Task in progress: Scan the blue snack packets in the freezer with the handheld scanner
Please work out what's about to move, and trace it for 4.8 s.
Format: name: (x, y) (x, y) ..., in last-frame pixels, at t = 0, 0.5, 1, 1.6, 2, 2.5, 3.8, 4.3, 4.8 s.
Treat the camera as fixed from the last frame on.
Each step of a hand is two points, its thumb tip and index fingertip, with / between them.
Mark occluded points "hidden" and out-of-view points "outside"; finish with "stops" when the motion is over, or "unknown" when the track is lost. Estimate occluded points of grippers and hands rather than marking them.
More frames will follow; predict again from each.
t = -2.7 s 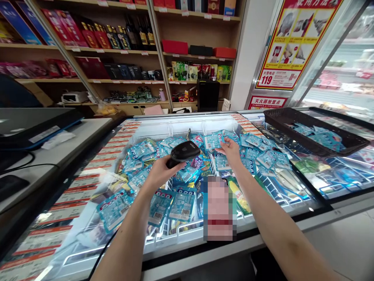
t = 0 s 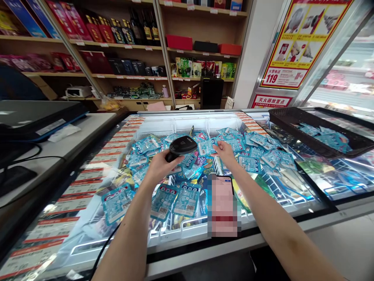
black handheld barcode scanner: (182, 146) (188, 150) (189, 150) (188, 149) (178, 143) (174, 142) (185, 148) (188, 150) (189, 152)
blue snack packet: (206, 147) (210, 141) (210, 141) (210, 140) (231, 137) (234, 139) hidden hidden hidden
left hand: (185, 158)/(180, 158) (189, 162)/(183, 164) (190, 162)/(184, 163) (189, 162)/(183, 163) (181, 155)/(176, 157) (177, 154)/(173, 157) (186, 160)/(181, 162) (188, 163)/(182, 164) (189, 164)/(182, 167)
right hand: (212, 145)/(215, 146) (217, 142)/(220, 143) (216, 143)/(220, 144) (217, 142)/(220, 142) (237, 136)/(239, 133) (212, 144)/(211, 145) (224, 140)/(223, 136) stops

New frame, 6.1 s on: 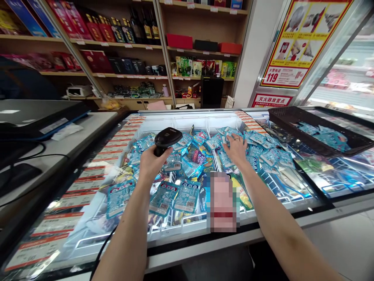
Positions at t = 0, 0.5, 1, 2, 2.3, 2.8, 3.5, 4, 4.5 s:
black handheld barcode scanner: (167, 138) (159, 146) (168, 157) (142, 166) (164, 150) (171, 140) (180, 147) (189, 143) (200, 139)
blue snack packet: (187, 197) (187, 199) (193, 171) hidden hidden hidden hidden hidden hidden
blue snack packet: (163, 198) (163, 198) (163, 198) (173, 179) (176, 172) (179, 167) hidden hidden hidden
blue snack packet: hidden hidden hidden hidden hidden hidden (199, 146) (216, 133) (219, 136)
left hand: (172, 149)/(167, 153) (163, 159)/(158, 162) (170, 172)/(164, 170) (149, 179)/(145, 178) (170, 162)/(165, 163) (175, 150)/(171, 152) (183, 156)/(180, 155) (192, 153)/(187, 154) (202, 148)/(197, 151)
right hand: (225, 144)/(226, 137) (189, 190)/(191, 176) (196, 172)/(199, 159) (178, 182)/(179, 166) (183, 172)/(182, 161) (187, 157)/(189, 146) (199, 156)/(203, 145) (217, 135)/(220, 138) (221, 137)/(226, 142)

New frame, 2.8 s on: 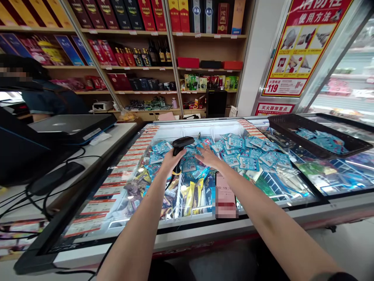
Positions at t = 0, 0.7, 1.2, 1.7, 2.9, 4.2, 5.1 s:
black handheld barcode scanner: (183, 143) (190, 148) (197, 145) (206, 142) (208, 142) (210, 145) (198, 139)
blue snack packet: hidden (205, 149) (219, 137) (222, 140) (226, 135) (225, 138) (229, 136)
left hand: (186, 150)/(183, 152) (192, 154)/(190, 155) (200, 152)/(195, 154) (208, 149)/(204, 152) (209, 149)/(206, 151) (210, 154)/(206, 155) (200, 148)/(196, 149)
right hand: (195, 157)/(197, 149) (206, 157)/(209, 148) (220, 139)/(223, 142) (224, 141)/(228, 145) (229, 139)/(231, 140) (229, 141)/(230, 140) (233, 139)/(236, 135)

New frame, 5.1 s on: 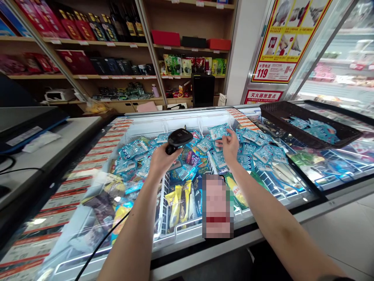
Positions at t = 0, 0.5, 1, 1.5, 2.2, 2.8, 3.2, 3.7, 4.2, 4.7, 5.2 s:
black handheld barcode scanner: (179, 138) (168, 136) (156, 138) (162, 140) (174, 148) (176, 148) (161, 140) (152, 139) (149, 139) (149, 140) (159, 142)
blue snack packet: hidden hidden (176, 154) (186, 143) (198, 138) (198, 138) (199, 138) (222, 132) hidden hidden hidden
left hand: (182, 150)/(178, 151) (172, 149)/(167, 150) (161, 151)/(158, 152) (166, 153)/(162, 154) (177, 159)/(172, 160) (178, 160)/(173, 161) (166, 152)/(162, 154) (157, 151)/(154, 152) (154, 151)/(151, 153) (154, 151)/(152, 154) (162, 154)/(158, 156)
right hand: (224, 136)/(227, 130) (218, 137)/(217, 136) (174, 163)/(177, 148) (183, 154)/(188, 145) (205, 139)/(210, 138) (204, 139)/(209, 138) (205, 138)/(211, 137) (224, 132)/(228, 130) (192, 142)/(190, 135) (183, 146)/(187, 145) (192, 147)/(197, 138)

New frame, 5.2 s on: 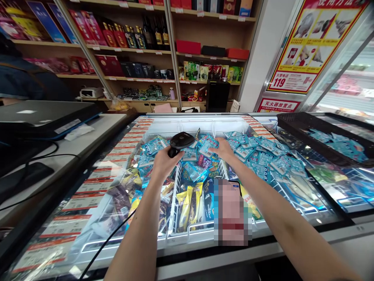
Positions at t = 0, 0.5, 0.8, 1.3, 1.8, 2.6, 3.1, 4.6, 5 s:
black handheld barcode scanner: (182, 141) (196, 148) (197, 149) (201, 148) (202, 149) (202, 150) (197, 146) (178, 139) (181, 140)
blue snack packet: (207, 145) (218, 145) (219, 144) (219, 144) (219, 144) (220, 142) (224, 138) hidden hidden
left hand: (184, 153)/(179, 154) (198, 160)/(192, 160) (198, 161)/(192, 161) (200, 160)/(194, 160) (201, 161)/(196, 161) (201, 162)/(194, 162) (198, 158)/(192, 158) (183, 151)/(178, 153) (184, 152)/(180, 154)
right hand: (209, 149)/(213, 141) (225, 144)/(226, 144) (226, 144)/(227, 144) (226, 144)/(227, 144) (226, 144)/(227, 144) (229, 142)/(228, 142) (233, 140)/(234, 137) unknown

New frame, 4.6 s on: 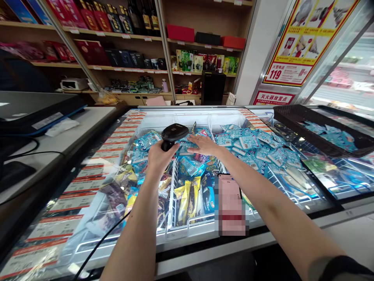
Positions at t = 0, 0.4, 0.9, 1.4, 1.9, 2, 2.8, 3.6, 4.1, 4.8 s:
black handheld barcode scanner: (174, 133) (177, 133) (178, 134) (180, 136) (181, 136) (182, 136) (197, 142) (203, 144) (201, 143) (188, 136)
blue snack packet: hidden (202, 141) (203, 134) (203, 136) (203, 136) (204, 135) (233, 132) (232, 133) (254, 129) (250, 134)
left hand: (179, 145)/(174, 147) (181, 146)/(176, 148) (181, 147)/(176, 149) (182, 147)/(177, 150) (183, 148)/(178, 150) (184, 148)/(178, 150) (199, 155)/(192, 155) (204, 157)/(197, 157) (203, 156)/(195, 157) (191, 149)/(185, 150)

